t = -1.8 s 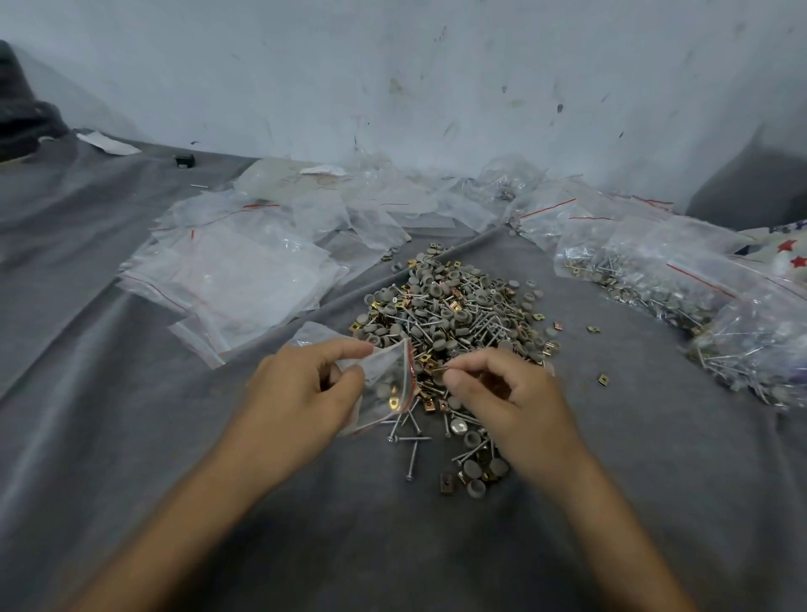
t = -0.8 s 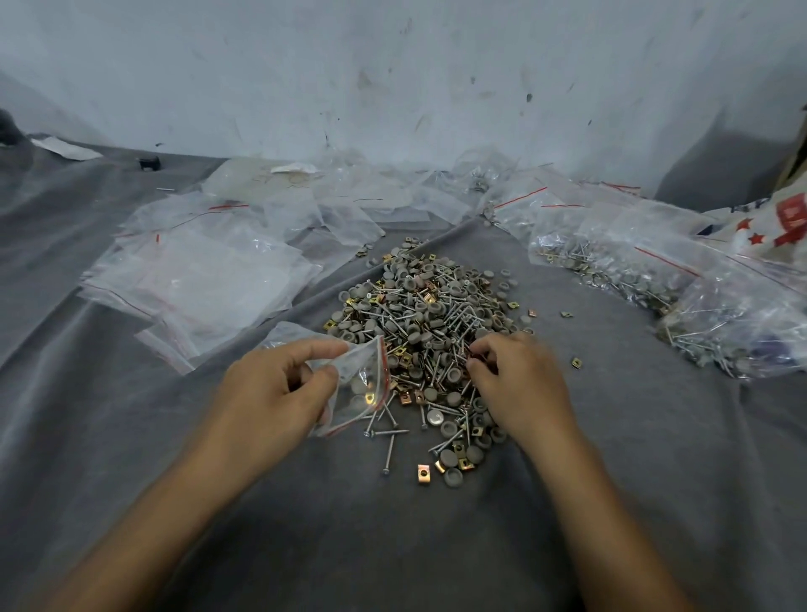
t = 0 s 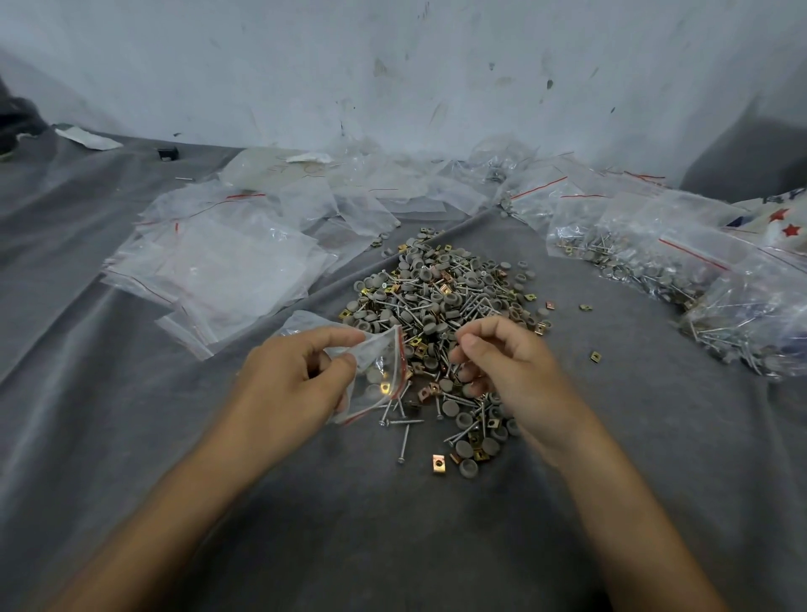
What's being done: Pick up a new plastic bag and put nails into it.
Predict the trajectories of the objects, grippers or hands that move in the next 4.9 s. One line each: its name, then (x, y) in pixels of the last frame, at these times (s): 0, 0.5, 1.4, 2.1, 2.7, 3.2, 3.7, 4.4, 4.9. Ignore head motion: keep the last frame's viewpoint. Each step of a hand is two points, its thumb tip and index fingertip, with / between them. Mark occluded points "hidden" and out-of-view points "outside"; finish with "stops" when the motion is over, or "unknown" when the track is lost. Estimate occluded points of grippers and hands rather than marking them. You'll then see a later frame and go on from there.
square brass nut: (439, 463) (439, 463) (439, 463) (439, 463) (439, 463) (439, 463) (425, 427) (406, 374) hidden
right hand: (464, 344)/(452, 341) (420, 396)/(415, 367) (427, 362)/(425, 356) (415, 449)/(417, 440) (419, 453)/(425, 443) (395, 390)/(402, 390) (433, 475)/(434, 452) (400, 385)/(407, 383) (417, 391)/(413, 390)

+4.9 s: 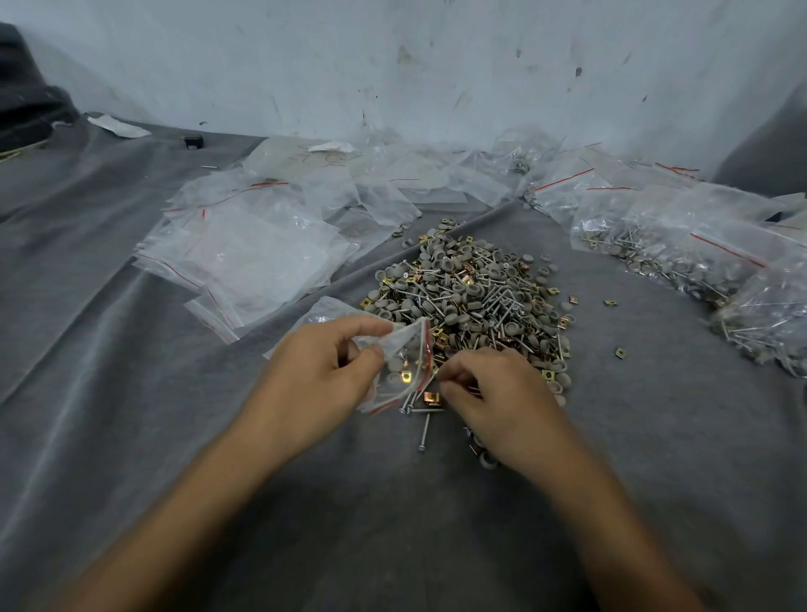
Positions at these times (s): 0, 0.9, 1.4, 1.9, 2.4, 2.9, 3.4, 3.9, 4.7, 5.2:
clear zip bag with red strip: (388, 358) (388, 359) (388, 361) (384, 370) (380, 368) (371, 368) (377, 351) (376, 356) (383, 353) (382, 351)
left hand: (380, 345)/(398, 327) (377, 343)/(395, 327) (382, 348)/(399, 331) (344, 298)/(364, 312) (351, 378)/(322, 373) (335, 400)/(356, 354) (370, 346)/(380, 328) (368, 351)/(387, 336) (375, 343)/(391, 327) (371, 342)/(388, 326)
right hand: (438, 381)/(434, 379) (443, 367)/(429, 360) (419, 361)/(425, 353) (456, 360)/(448, 359) (457, 371)/(451, 374) (456, 387)/(441, 388) (450, 365)/(429, 354) (438, 387)/(438, 394) (425, 395)/(409, 384) (420, 389)/(427, 387)

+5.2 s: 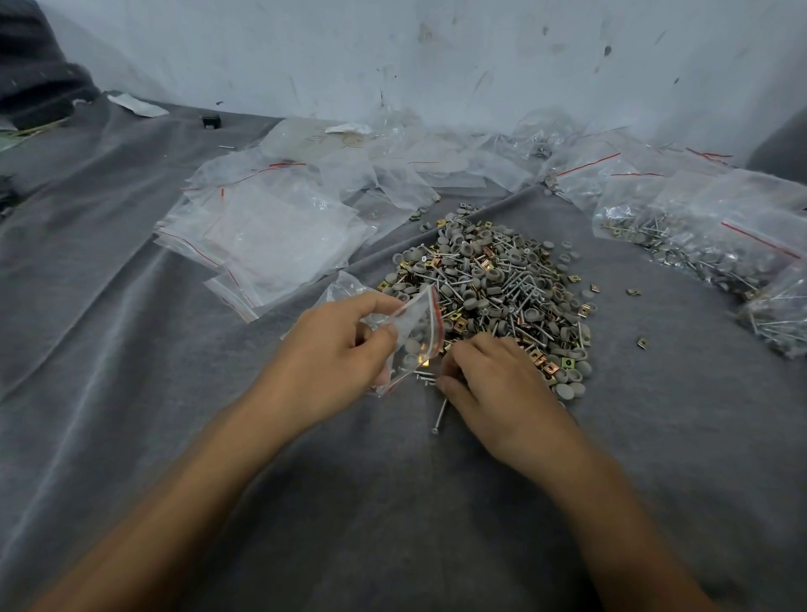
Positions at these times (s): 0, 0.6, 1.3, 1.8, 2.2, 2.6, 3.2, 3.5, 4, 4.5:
silver nail: (440, 418) (440, 418) (440, 418) (463, 342) hidden hidden hidden hidden hidden hidden
right hand: (438, 372)/(445, 370) (467, 344)/(463, 355) (443, 374)/(435, 368) (471, 344)/(469, 352) (450, 342)/(436, 335) (438, 368)/(441, 363) (452, 334)/(449, 340) (466, 328)/(457, 325) (432, 362)/(436, 355) (474, 325)/(468, 336)

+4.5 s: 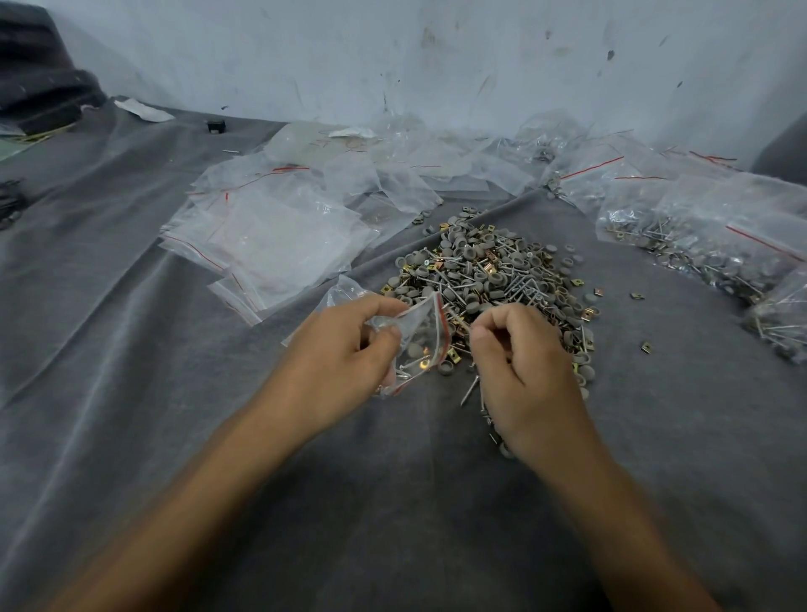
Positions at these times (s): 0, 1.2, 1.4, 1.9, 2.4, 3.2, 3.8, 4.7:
clear zip bag with red strip: (405, 337) (407, 340) (407, 344) (411, 368) (439, 344) (409, 330) (437, 349) (471, 377)
left hand: (398, 325)/(413, 309) (400, 330)/(417, 312) (408, 331)/(423, 319) (375, 320)/(381, 319) (436, 349)/(425, 339) (355, 244)/(370, 257) (386, 269)/(398, 284) (456, 321)/(464, 312)
right hand: (476, 329)/(470, 341) (469, 332)/(469, 344) (437, 346)/(436, 342) (478, 353)/(458, 338) (489, 321)/(474, 303) (451, 338)/(459, 347) (483, 319)/(473, 302) (492, 319)/(469, 304)

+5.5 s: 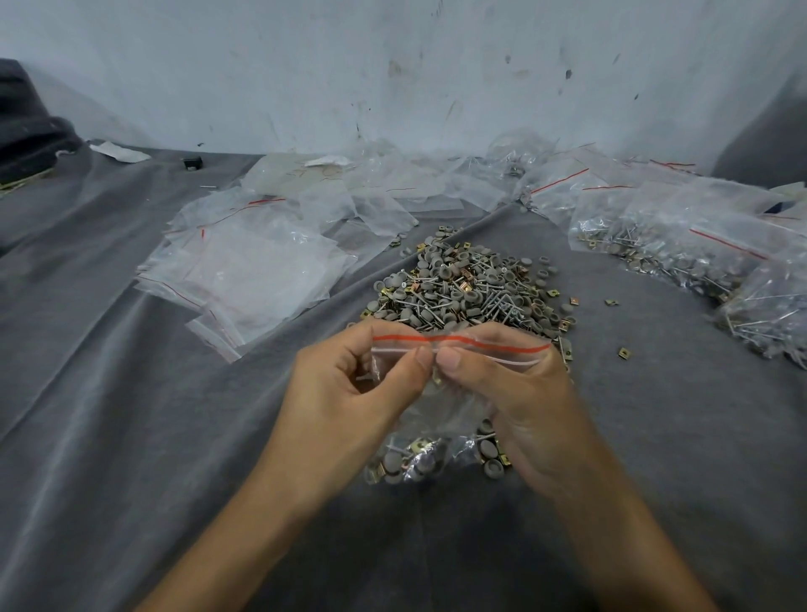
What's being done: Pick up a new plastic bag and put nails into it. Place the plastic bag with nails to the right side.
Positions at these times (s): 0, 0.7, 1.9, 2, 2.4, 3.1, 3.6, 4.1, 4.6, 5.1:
clear zip bag with red strip: (439, 406) (439, 409) hidden hidden hidden outside stops
small clear zip bag: hidden hidden hidden hidden hidden (268, 279) (398, 328) (445, 354) (399, 350) (407, 357)
right hand: (440, 360)/(437, 346) (455, 348)/(453, 336) unknown

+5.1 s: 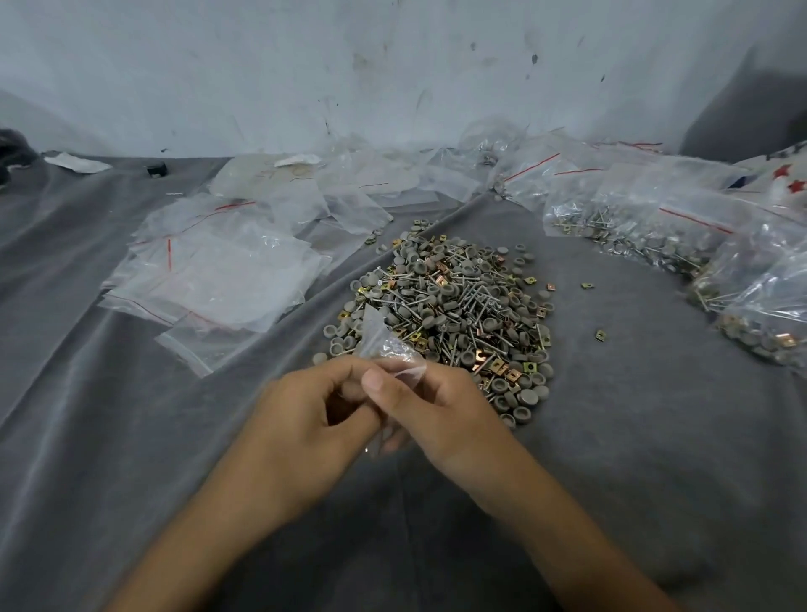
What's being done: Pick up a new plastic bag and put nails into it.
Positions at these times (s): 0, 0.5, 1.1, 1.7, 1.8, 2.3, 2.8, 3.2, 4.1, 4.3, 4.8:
small clear zip bag: (388, 356) (372, 357) (361, 353) (307, 357) (299, 359) (314, 362) (318, 359) (330, 363) stops
left hand: (386, 404)/(405, 383) (379, 392)/(359, 391) (389, 425)/(425, 382) (342, 360)/(365, 341) (343, 365)/(366, 334) (352, 370)/(371, 325) (349, 371)/(371, 327) (363, 377)/(383, 330) (362, 376)/(381, 329) (364, 375)/(382, 331) (369, 376)/(386, 332)
right hand: (367, 375)/(353, 381) (378, 380)/(354, 394) (390, 397)/(352, 346) (501, 377)/(494, 362) (501, 373)/(495, 359) (496, 365)/(487, 360) (484, 358)/(493, 363) (426, 368)/(424, 360) (483, 350)/(481, 354) (477, 358)/(482, 361) (430, 364)/(438, 368)

